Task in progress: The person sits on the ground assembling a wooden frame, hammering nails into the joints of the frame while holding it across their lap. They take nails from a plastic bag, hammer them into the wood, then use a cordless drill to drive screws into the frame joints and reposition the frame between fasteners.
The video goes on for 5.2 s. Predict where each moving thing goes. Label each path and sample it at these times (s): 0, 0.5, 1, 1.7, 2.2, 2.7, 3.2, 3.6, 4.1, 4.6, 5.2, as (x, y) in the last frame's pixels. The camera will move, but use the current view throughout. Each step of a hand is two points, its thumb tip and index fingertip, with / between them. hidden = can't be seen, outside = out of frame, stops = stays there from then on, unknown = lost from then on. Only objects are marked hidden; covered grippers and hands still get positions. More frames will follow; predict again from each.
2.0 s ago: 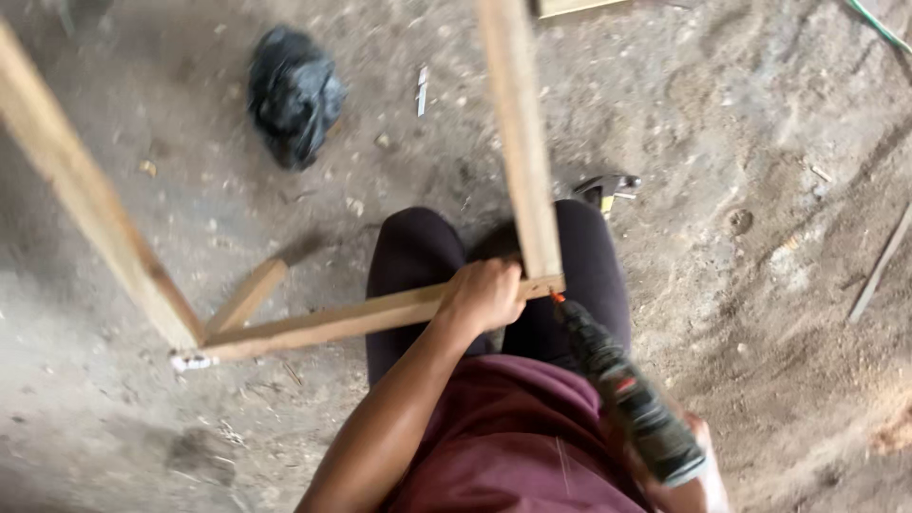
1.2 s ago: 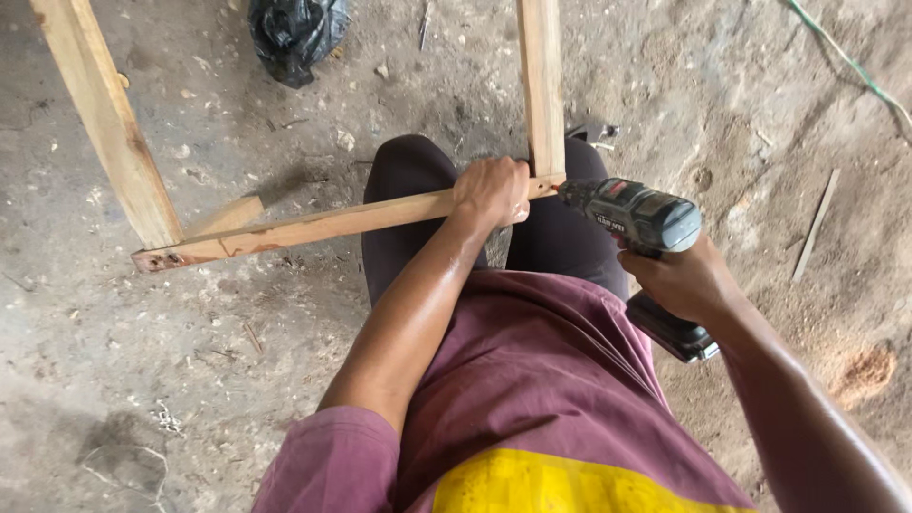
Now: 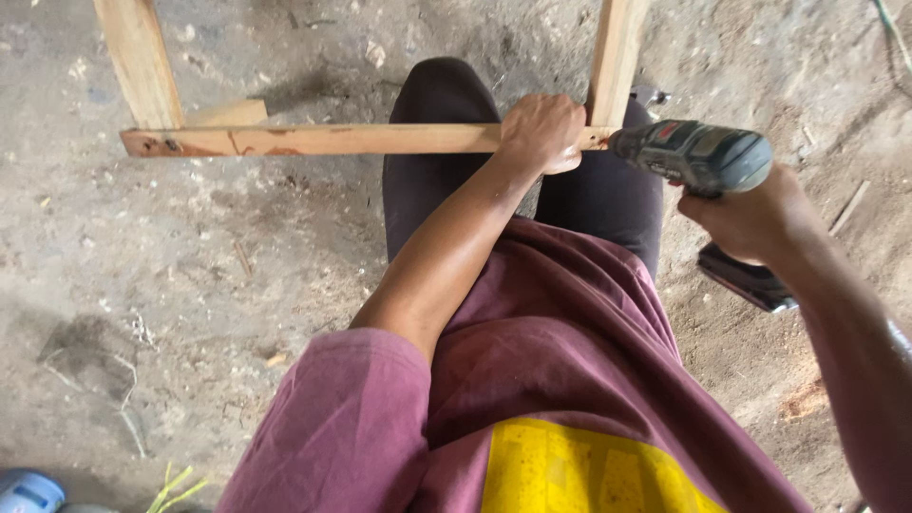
cordless drill: (710, 174) (699, 175) (697, 171) (691, 185) (732, 199) (738, 195) (697, 184) (678, 154) (681, 146) (676, 153) (688, 158)
right hand: (684, 211)/(696, 171) (679, 210)/(692, 175) (682, 206)/(694, 167) (679, 213)/(689, 176) (699, 228)/(707, 208) (698, 232)/(696, 211) (666, 220)/(669, 193) (673, 197)/(671, 167) (677, 190)/(686, 159) (676, 191)/(686, 150) (678, 199)/(682, 156)

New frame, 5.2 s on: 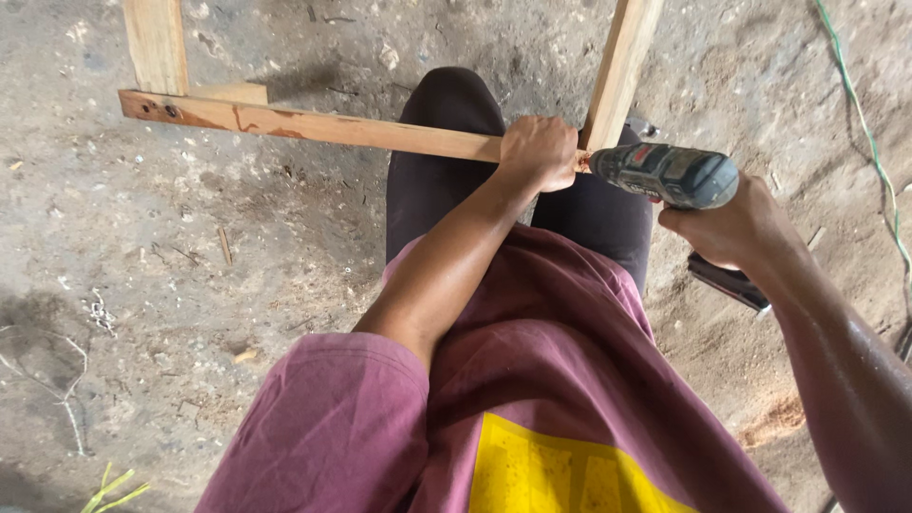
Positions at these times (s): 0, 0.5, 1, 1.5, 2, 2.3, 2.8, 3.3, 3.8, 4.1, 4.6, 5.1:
wooden frame with legs: (359, 133) (360, 131) (359, 130) (357, 131) (359, 131) (355, 130) (359, 131) (373, 135) (391, 135) (389, 135) (385, 136) (379, 136)
cordless drill: (678, 184) (678, 183) (677, 182) (675, 178) (674, 179) (671, 182) (659, 194) (775, 195) (648, 258) (626, 254) stops
left hand: (558, 162)/(549, 161) (558, 160)/(550, 162) (557, 162)/(550, 161) (557, 161)/(555, 158) (553, 159)/(548, 161) (553, 159)/(550, 160) (560, 165)/(547, 164) (582, 176)/(541, 153) (575, 131)/(521, 157) (564, 127)/(513, 159) (573, 124)/(524, 154) (575, 115)/(523, 163)
right hand: (667, 221)/(672, 182) (668, 219)/(675, 183) (668, 220)/(675, 188) (667, 214)/(672, 178) (662, 218)/(670, 185) (655, 216)/(663, 181) (655, 224)/(666, 182) (731, 216)/(750, 202) (634, 250)/(654, 246) (600, 255)/(633, 254) (625, 181)/(656, 156) (577, 151)/(558, 155)

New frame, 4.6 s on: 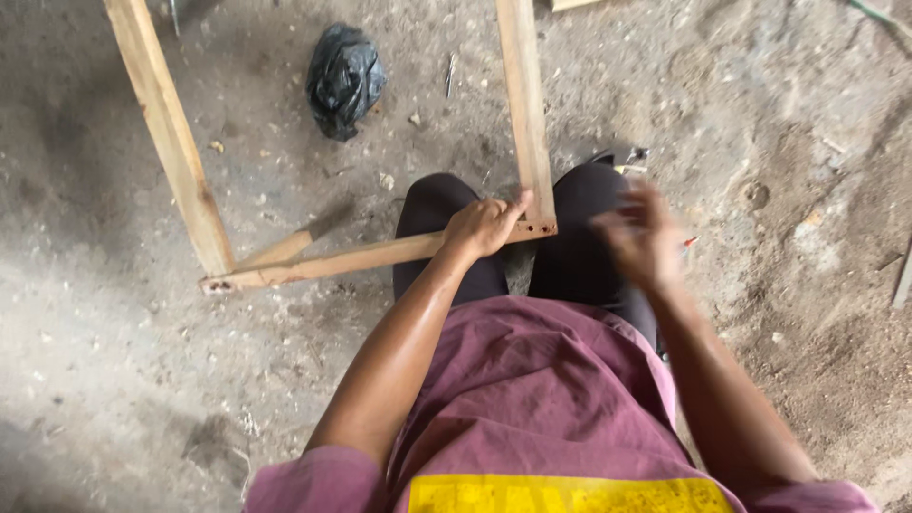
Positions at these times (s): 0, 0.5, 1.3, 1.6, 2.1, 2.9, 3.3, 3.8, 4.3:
wooden frame with legs: (378, 255) (376, 255) (375, 259) (418, 265) (371, 287) (370, 262) (382, 249) (383, 247) (374, 247)
metal nail: (450, 76) (450, 76) (450, 76) (450, 76) (453, 61) (502, 201) (520, 235) hidden hidden
left hand: (525, 194)/(509, 224) (522, 187)/(509, 232) (525, 255)/(503, 226) (433, 111)/(425, 117) (453, 65)/(453, 55) (495, 196)/(487, 192) (523, 246)/(516, 241) (528, 225)/(523, 218) (526, 213)/(508, 192)
right hand: (605, 222)/(631, 187) (550, 209)/(542, 213) (544, 201)/(548, 190) (572, 218)/(551, 227) (596, 233)/(569, 243) (578, 229)/(556, 226) (571, 222)/(543, 208) (561, 214)/(535, 201) (559, 201)/(535, 198)

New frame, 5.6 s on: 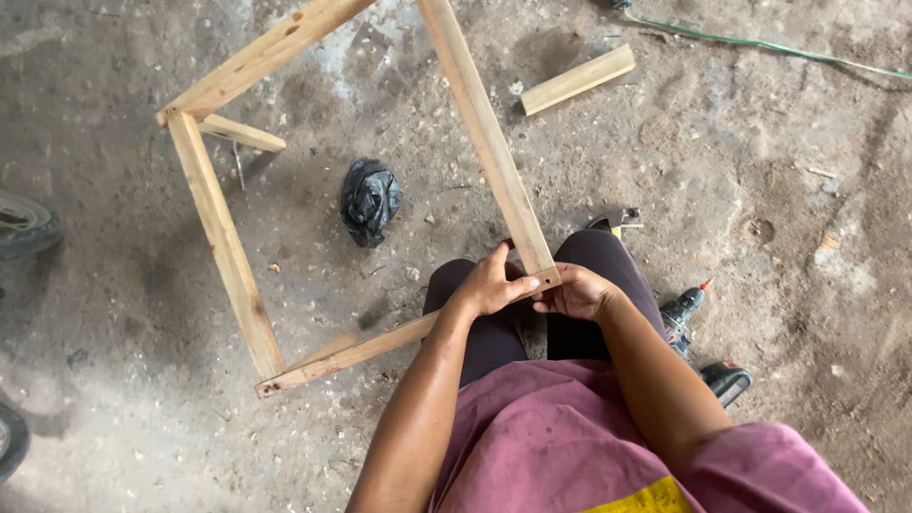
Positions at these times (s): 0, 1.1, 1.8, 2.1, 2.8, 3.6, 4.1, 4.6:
wooden frame with legs: (406, 335) (414, 338) (413, 340) (413, 345) (464, 190) (390, 338) (403, 344) (409, 345)
short wooden block: (577, 80) (577, 80) (577, 80) (577, 80) (600, 100) (552, 272) (545, 283) (541, 281)
left hand: (534, 280)/(513, 243) (544, 310)/(520, 261) (506, 281)/(508, 275) (520, 320)/(510, 302) (491, 325)/(481, 337) (509, 313)/(498, 288) (506, 315)/(499, 293) (501, 314)/(492, 288)
right hand: (543, 269)/(526, 269) (572, 255)/(535, 284) (572, 261)/(545, 286) (565, 260)/(552, 293) (561, 142)/(550, 110) (544, 274)/(536, 253) (537, 288)/(534, 260) (527, 293)/(525, 267)

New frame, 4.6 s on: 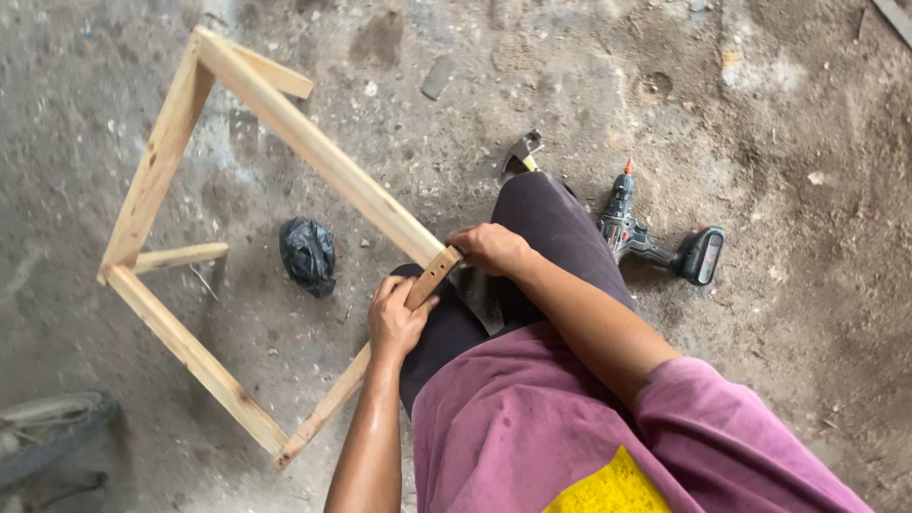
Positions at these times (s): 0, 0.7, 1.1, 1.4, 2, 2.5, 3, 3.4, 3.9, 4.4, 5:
wooden frame with legs: (359, 368) (378, 350) stops
left hand: (436, 298)/(416, 279) (453, 277)/(431, 278) (457, 278)/(432, 285) (459, 276)/(435, 284) (459, 278)/(434, 282) (457, 278)/(436, 281) (460, 278)/(438, 283) (461, 277)/(438, 284) (461, 279)/(438, 280) (460, 284)/(440, 280) (443, 279)/(423, 270)
right hand: (462, 265)/(448, 243) (462, 269)/(442, 248) (465, 273)/(444, 246) (467, 272)/(448, 245) (471, 267)/(451, 238) (473, 265)/(451, 246) (471, 265)/(451, 246) (471, 266)/(449, 246) (471, 269)/(450, 242) (467, 267)/(452, 247) (482, 265)/(452, 223)

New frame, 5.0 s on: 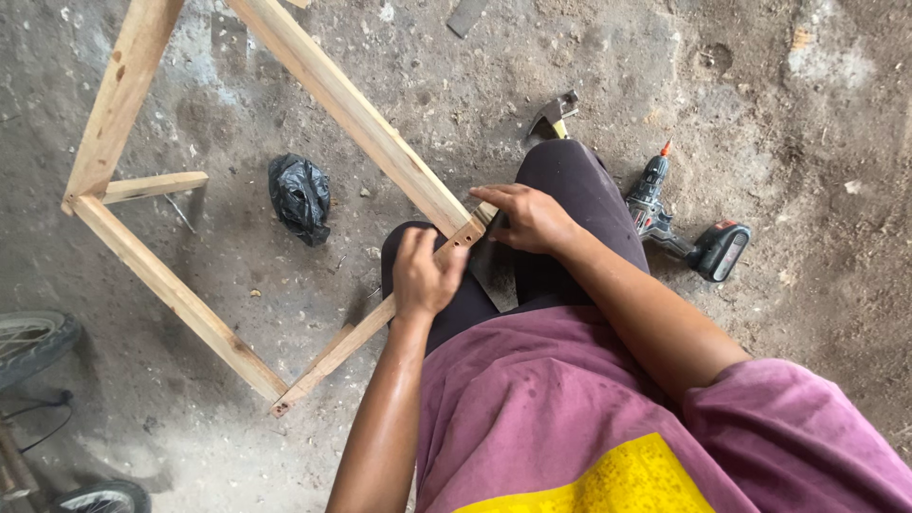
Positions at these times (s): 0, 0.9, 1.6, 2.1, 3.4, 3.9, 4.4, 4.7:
claw hammer with yellow handle: (557, 124) (557, 124) (557, 124) (557, 124) (619, 243) (659, 285) (797, 328) (572, 247)
left hand: (455, 249)/(433, 235) (464, 235)/(461, 227) (481, 261)/(435, 226) (474, 253)/(454, 251) (483, 249)/(465, 240) (489, 238)/(470, 227) stops
right hand: (497, 237)/(472, 189) (486, 227)/(478, 201) (507, 216)/(498, 181) (586, 156)/(597, 156) (613, 256)/(602, 255) (626, 300)/(630, 278) (614, 272)/(624, 264) (609, 281)/(617, 274)

